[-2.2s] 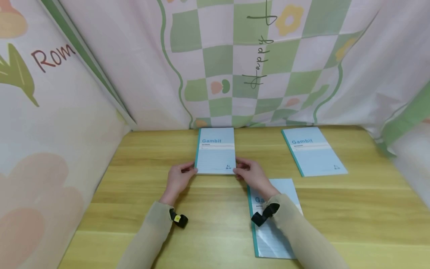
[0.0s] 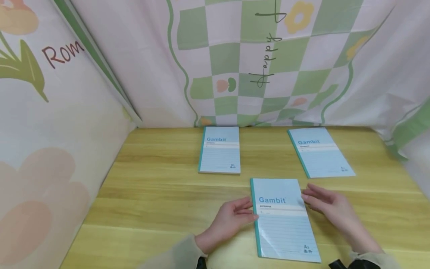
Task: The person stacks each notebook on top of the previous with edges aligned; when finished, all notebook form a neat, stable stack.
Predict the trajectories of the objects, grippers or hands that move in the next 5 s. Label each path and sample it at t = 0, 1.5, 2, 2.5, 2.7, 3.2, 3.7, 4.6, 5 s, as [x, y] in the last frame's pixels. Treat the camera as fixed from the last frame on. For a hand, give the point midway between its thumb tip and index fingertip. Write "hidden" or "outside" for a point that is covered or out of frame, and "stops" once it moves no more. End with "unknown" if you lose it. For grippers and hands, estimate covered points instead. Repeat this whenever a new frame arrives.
light blue Gambit notebook: [283, 217] [286, 218] [281, 214] [271, 203] [266, 197] [258, 191] [253, 186] [248, 169] [241, 169]
left hand: [263, 207] [272, 209] [266, 204] [258, 195] [255, 191] [246, 186] [243, 182] [241, 186] [235, 188]
right hand: [314, 190] [311, 193] [308, 193] [300, 195] [297, 198] [294, 204] [292, 200] [283, 183] [275, 182]

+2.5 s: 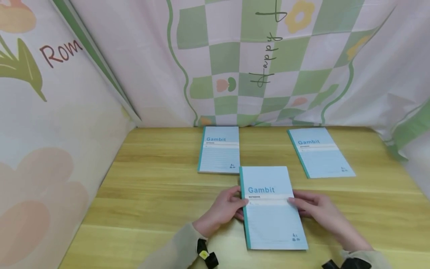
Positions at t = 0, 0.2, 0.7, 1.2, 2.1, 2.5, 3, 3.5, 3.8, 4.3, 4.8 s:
light blue Gambit notebook: [271, 205] [267, 200] [258, 194] [255, 190] [247, 171] [242, 171] [235, 169] [230, 165] [227, 159] [224, 150] [222, 146]
left hand: [258, 196] [254, 191] [246, 186] [243, 182] [241, 187] [234, 189] [225, 184] [220, 179] [216, 173] [213, 165] [211, 160]
right hand: [300, 196] [297, 199] [294, 205] [292, 201] [282, 184] [275, 183] [267, 183] [261, 181] [256, 176] [252, 168] [248, 162]

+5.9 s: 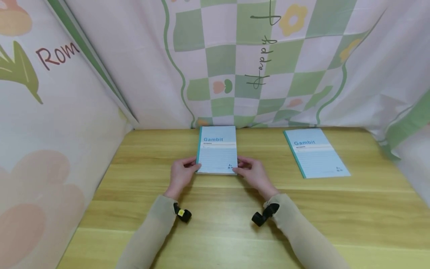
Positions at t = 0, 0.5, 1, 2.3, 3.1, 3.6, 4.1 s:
left hand: [208, 161] [208, 161] [208, 162] [209, 161] [252, 177] [279, 190] [301, 184]
right hand: [244, 163] [243, 164] [242, 165] [259, 164] [315, 165] [346, 164] unknown

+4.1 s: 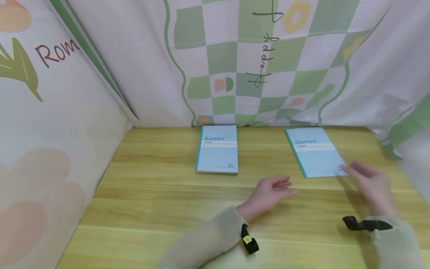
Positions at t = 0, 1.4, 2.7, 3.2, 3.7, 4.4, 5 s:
light blue Gambit notebook: [316, 152] [315, 151] [307, 161] [303, 163] [303, 165] [302, 165] [295, 160]
left hand: [302, 184] [314, 172] [305, 176] [303, 177] [300, 180] [298, 180] [288, 178]

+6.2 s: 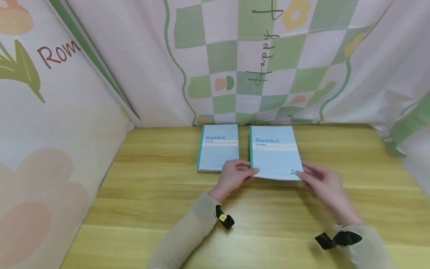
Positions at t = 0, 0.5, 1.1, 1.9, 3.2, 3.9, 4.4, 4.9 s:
light blue Gambit notebook: [275, 152] [267, 151] [256, 151] [236, 156] [221, 143] [219, 147] stops
left hand: [265, 168] [257, 168] [246, 168] [225, 171] [208, 159] stops
right hand: [309, 166] [300, 164] [287, 166] [266, 173] [249, 160] [246, 161] stops

